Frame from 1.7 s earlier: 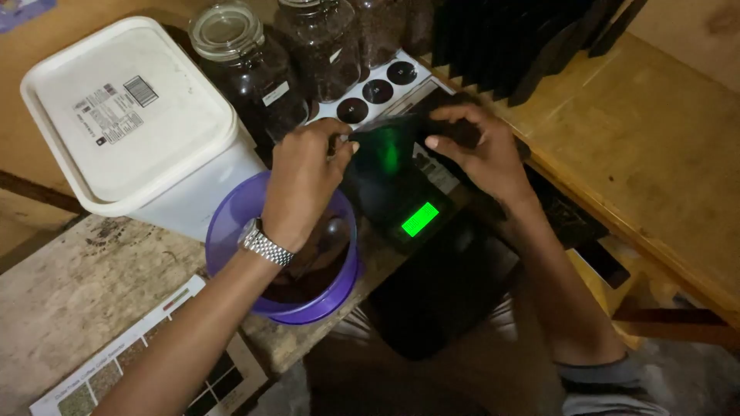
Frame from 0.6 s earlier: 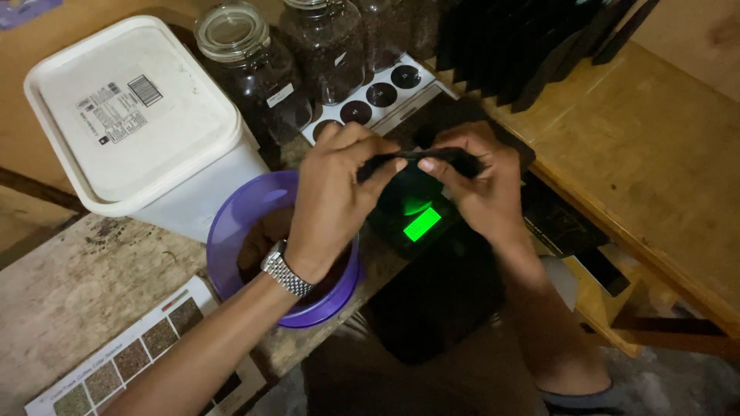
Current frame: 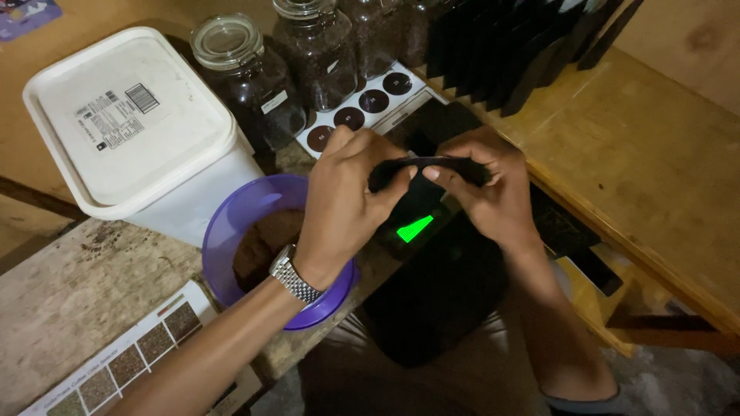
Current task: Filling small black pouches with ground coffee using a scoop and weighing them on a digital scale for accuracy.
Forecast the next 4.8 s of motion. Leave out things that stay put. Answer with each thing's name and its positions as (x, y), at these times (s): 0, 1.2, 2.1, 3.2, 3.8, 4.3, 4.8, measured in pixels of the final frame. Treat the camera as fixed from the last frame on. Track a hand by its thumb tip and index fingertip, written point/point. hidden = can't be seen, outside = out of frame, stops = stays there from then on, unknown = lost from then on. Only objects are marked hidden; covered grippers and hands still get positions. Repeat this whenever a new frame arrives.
small black pouch: (423, 180) (433, 170) (453, 187) (611, 159) (647, 115) (635, 119) (630, 106)
left hand: (412, 174)/(405, 163) (431, 144)/(412, 190) (435, 189)/(425, 178) (600, 152)/(582, 151) (637, 108)/(630, 113) (635, 111)/(628, 116) (623, 115)/(617, 111)
right hand: (428, 167)/(437, 164) (439, 161)/(457, 163) (475, 168)/(473, 161) (665, 130)/(660, 124) (616, 160)/(687, 95) (591, 164)/(657, 108) (587, 143)/(645, 97)

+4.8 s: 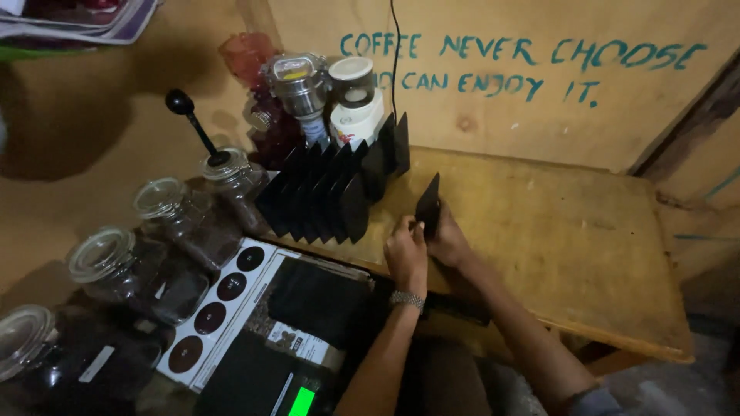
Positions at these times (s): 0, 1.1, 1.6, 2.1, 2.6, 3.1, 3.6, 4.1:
small black pouch: (429, 208) (425, 155) (421, 141) (418, 142) (419, 148) (417, 153) stops
left hand: (418, 226)/(414, 223) (415, 155)/(416, 151) (417, 146)/(416, 144) (415, 154)/(409, 147) (397, 169)/(395, 162) (361, 217)/(360, 208) (325, 289)/(322, 275) (281, 353)/(286, 332)
right hand: (417, 247)/(437, 195) (414, 190)/(424, 153) (412, 175)/(420, 145) (407, 180)/(420, 146) (410, 184)/(422, 143) (420, 192)/(423, 147) (418, 195)/(437, 175) (310, 328)/(326, 280)

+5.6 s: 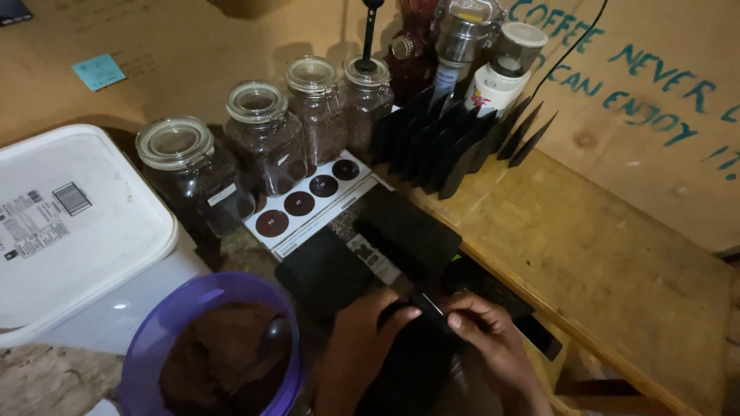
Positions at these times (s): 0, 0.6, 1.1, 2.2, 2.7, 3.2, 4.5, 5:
small black pouch: (416, 352) (412, 380) (431, 368) (477, 255) (440, 248) (424, 239) (456, 236) (457, 241)
left hand: (416, 311)/(408, 306) (425, 335)/(401, 343) (452, 339)/(429, 333) (461, 265)/(475, 239) (483, 238)/(413, 214) (457, 222)/(390, 209) (399, 246)/(403, 234) (400, 249)/(405, 238)
right hand: (449, 317)/(439, 314) (442, 356)/(447, 350) (475, 352)/(463, 345) (478, 259)/(479, 257) (479, 259)/(475, 260) (444, 265)/(448, 266) (500, 222)/(491, 225) (500, 225)/(493, 228)

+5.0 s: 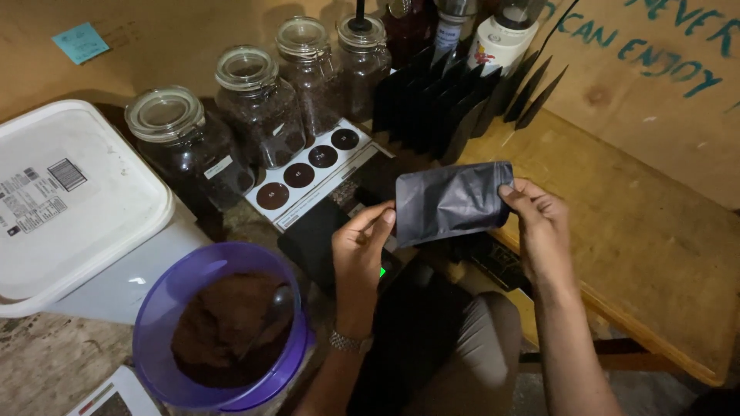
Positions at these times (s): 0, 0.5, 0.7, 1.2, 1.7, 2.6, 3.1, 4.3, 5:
small black pouch: (453, 203) (458, 219) (451, 225) (451, 230) (441, 251) (253, 286) (71, 370) (26, 376) (34, 362)
black long-handled scoop: (273, 314) (273, 314) (273, 314) (273, 314) (273, 314) (273, 314) hidden (221, 326) (241, 305)
left hand: (394, 213)/(400, 202) (407, 246)/(400, 216) (386, 245)/(382, 245) (387, 267)/(387, 250) (368, 270)/(369, 262) (183, 349)/(183, 294) (156, 376)/(145, 323) (151, 368)/(62, 346) (149, 360)/(63, 327)
right hand: (499, 185)/(492, 189) (503, 194)/(499, 196) (501, 203)/(496, 203) (504, 223)/(500, 221) (502, 248)/(494, 240) (335, 341)/(323, 278) (228, 375)/(194, 347) (246, 349)/(244, 340) (239, 319)/(240, 304)

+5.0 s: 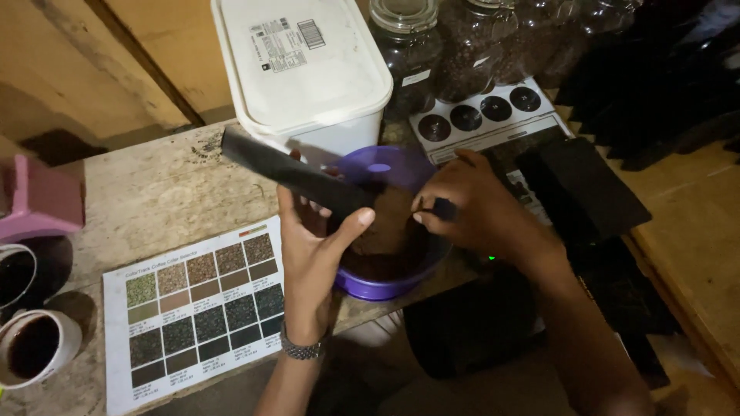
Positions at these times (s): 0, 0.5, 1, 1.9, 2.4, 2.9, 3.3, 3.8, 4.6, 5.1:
small black pouch: (296, 176) (292, 168) (284, 171) (275, 180) (277, 182) (270, 182) (284, 192) (307, 195) (315, 202) (282, 197)
black long-handled scoop: (423, 210) (418, 224) (417, 215) (416, 200) (414, 206) (406, 201) (431, 205) (449, 199) (408, 204) (444, 201)
left hand: (377, 216)/(312, 159) (373, 209)/(314, 156) (359, 214)/(307, 159) (349, 215)/(294, 171) (360, 215)/(298, 163) (333, 201)/(302, 159) (325, 190)/(323, 168) (338, 190)/(339, 191) (339, 209)/(338, 188) (297, 196)/(321, 186)
right hand: (416, 222)/(423, 209) (408, 230)/(412, 223) (360, 229)/(365, 224) (430, 189)/(439, 185) (420, 198)/(434, 196) (415, 201)/(434, 197) (474, 197)/(485, 198) (499, 193)/(515, 189) (426, 215)/(441, 206) (469, 198)/(482, 197)

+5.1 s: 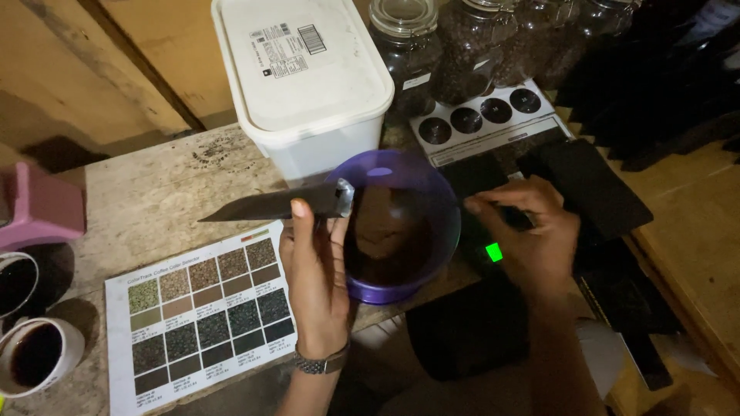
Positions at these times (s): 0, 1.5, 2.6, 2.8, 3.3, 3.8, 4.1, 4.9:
small black pouch: (283, 205) (273, 200) (271, 201) (281, 198) (295, 195) (316, 196) (329, 197) (311, 197)
black long-handled scoop: (445, 205) hidden (410, 206) (427, 208) (442, 208) (457, 209) (455, 210) (435, 201)
left hand: (299, 203)/(322, 193) (304, 206)/(301, 178) (315, 203)/(307, 193) (326, 201)/(315, 190) (340, 192)/(322, 170) (347, 192)/(359, 191) (360, 194)/(354, 177) (339, 203)/(351, 192)
right hand: (470, 202)/(483, 201) (404, 243)/(408, 243) (423, 206)/(437, 209) (452, 207)/(462, 211) (483, 208)/(498, 212) (508, 208)/(526, 210) (505, 206)/(525, 210) (481, 215)/(495, 204)

